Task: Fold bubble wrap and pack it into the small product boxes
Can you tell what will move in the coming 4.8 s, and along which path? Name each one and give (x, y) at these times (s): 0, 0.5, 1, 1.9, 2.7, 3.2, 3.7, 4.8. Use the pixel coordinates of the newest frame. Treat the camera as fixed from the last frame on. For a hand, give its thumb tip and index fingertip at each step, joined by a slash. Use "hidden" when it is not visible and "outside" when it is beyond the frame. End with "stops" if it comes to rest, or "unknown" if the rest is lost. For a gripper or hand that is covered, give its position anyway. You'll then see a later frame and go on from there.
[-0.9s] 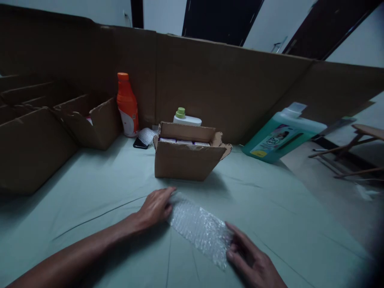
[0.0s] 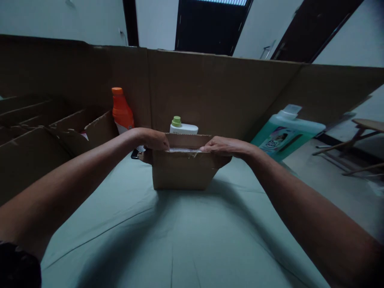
short bubble wrap sheet: (185, 150) (23, 164) (23, 164) (23, 164) (23, 164) (23, 164) (23, 164) (141, 207)
cardboard box with white and purple packs: (185, 166) (185, 166) (163, 175) (40, 173) (37, 174) stops
left hand: (165, 148)/(167, 148) (146, 164)/(137, 145) (136, 188)/(117, 163) (42, 218)/(26, 205) (71, 233)/(76, 218) (134, 175)/(136, 170) unknown
right hand: (196, 151)/(212, 158) (227, 163)/(227, 155) (185, 177)/(190, 163) (75, 196)/(84, 174) (74, 276)/(76, 247) outside (16, 153)/(18, 151) (139, 190)/(154, 191)

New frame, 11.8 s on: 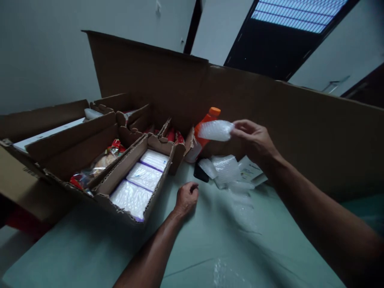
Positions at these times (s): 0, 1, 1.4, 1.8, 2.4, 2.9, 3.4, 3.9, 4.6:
short bubble wrap sheet: (231, 276) (231, 276) (231, 276) (231, 276) (231, 276) (231, 276) outside outside outside
cardboard box with white and purple packs: (137, 182) (137, 182) (137, 182) (137, 182) (137, 182) (137, 182) (137, 182) (145, 198) (171, 239)
small bubble wrap roll: (216, 130) hidden hidden (207, 159) stops
white foam wrap piece: (93, 114) (91, 111) (100, 117) (223, 94) (230, 154) stops
long bubble wrap strip: (243, 204) (243, 204) (243, 204) (243, 204) (243, 204) (243, 204) (252, 206) (258, 203) (258, 203)
right hand: (226, 127)/(227, 125) (89, 114)/(86, 107) (95, 111)/(94, 108) (245, 99)/(241, 101) (275, 217)/(270, 216) outside (241, 221)/(234, 210) (255, 234)/(246, 227) (241, 287)/(229, 248)

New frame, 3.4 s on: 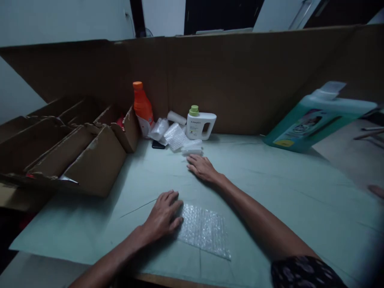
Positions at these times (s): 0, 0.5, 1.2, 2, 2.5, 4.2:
short bubble wrap sheet: (201, 228) (190, 234) (190, 234) (190, 234) (197, 239) (211, 159)
cardboard box with white and purple packs: (81, 162) (85, 166) (117, 186) (202, 167) stops
left hand: (179, 217)/(183, 203) (97, 186)/(83, 168) (80, 220)/(53, 204) (163, 203)/(159, 186) (163, 231)/(158, 210) unknown
right hand: (188, 165)/(186, 159) (197, 169)/(195, 167) (173, 200)/(168, 181) (229, 203)/(227, 190) (225, 234)/(224, 212) (258, 147)/(240, 155)

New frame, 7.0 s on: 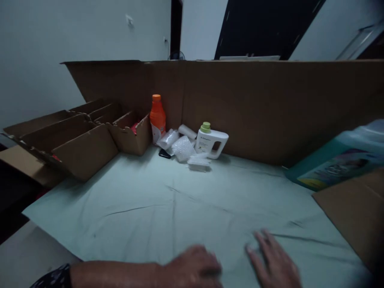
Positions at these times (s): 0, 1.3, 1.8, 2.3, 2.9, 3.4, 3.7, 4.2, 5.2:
cardboard box with red packet: (132, 134) (104, 180) (175, 179) (176, 178) (174, 179) (186, 174) stops
long bubble wrap strip: (199, 163) (199, 163) (206, 157) (214, 151) (235, 227) (234, 229) (227, 254) (203, 263) (169, 243)
right hand: (251, 250)/(254, 234) (150, 227)/(156, 192) (219, 208)/(215, 200) (218, 155)/(218, 160) (250, 251)/(245, 245) (251, 225)/(250, 224) (253, 261)/(248, 258) (225, 233)/(214, 231) (220, 230)/(226, 211)

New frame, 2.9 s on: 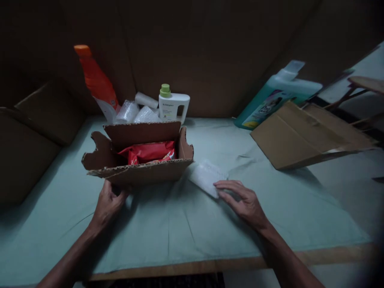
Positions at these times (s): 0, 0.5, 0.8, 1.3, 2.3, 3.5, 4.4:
cardboard box with red packet: (143, 158) (155, 148) stops
long bubble wrap strip: (208, 177) (207, 178) (206, 203) (189, 217) (157, 214) (159, 211) (164, 230)
left hand: (129, 184)/(121, 176) (137, 180)/(125, 167) (185, 218)/(173, 181) (179, 224)/(183, 207) (129, 180)/(122, 161) (111, 232)/(106, 226) (141, 267)/(151, 227)
right hand: (220, 189)/(217, 187) (218, 170)/(217, 169) (225, 200)/(221, 198) (202, 186)/(193, 188) (197, 184)/(199, 167) (198, 190)/(199, 184) (188, 265)/(175, 253)

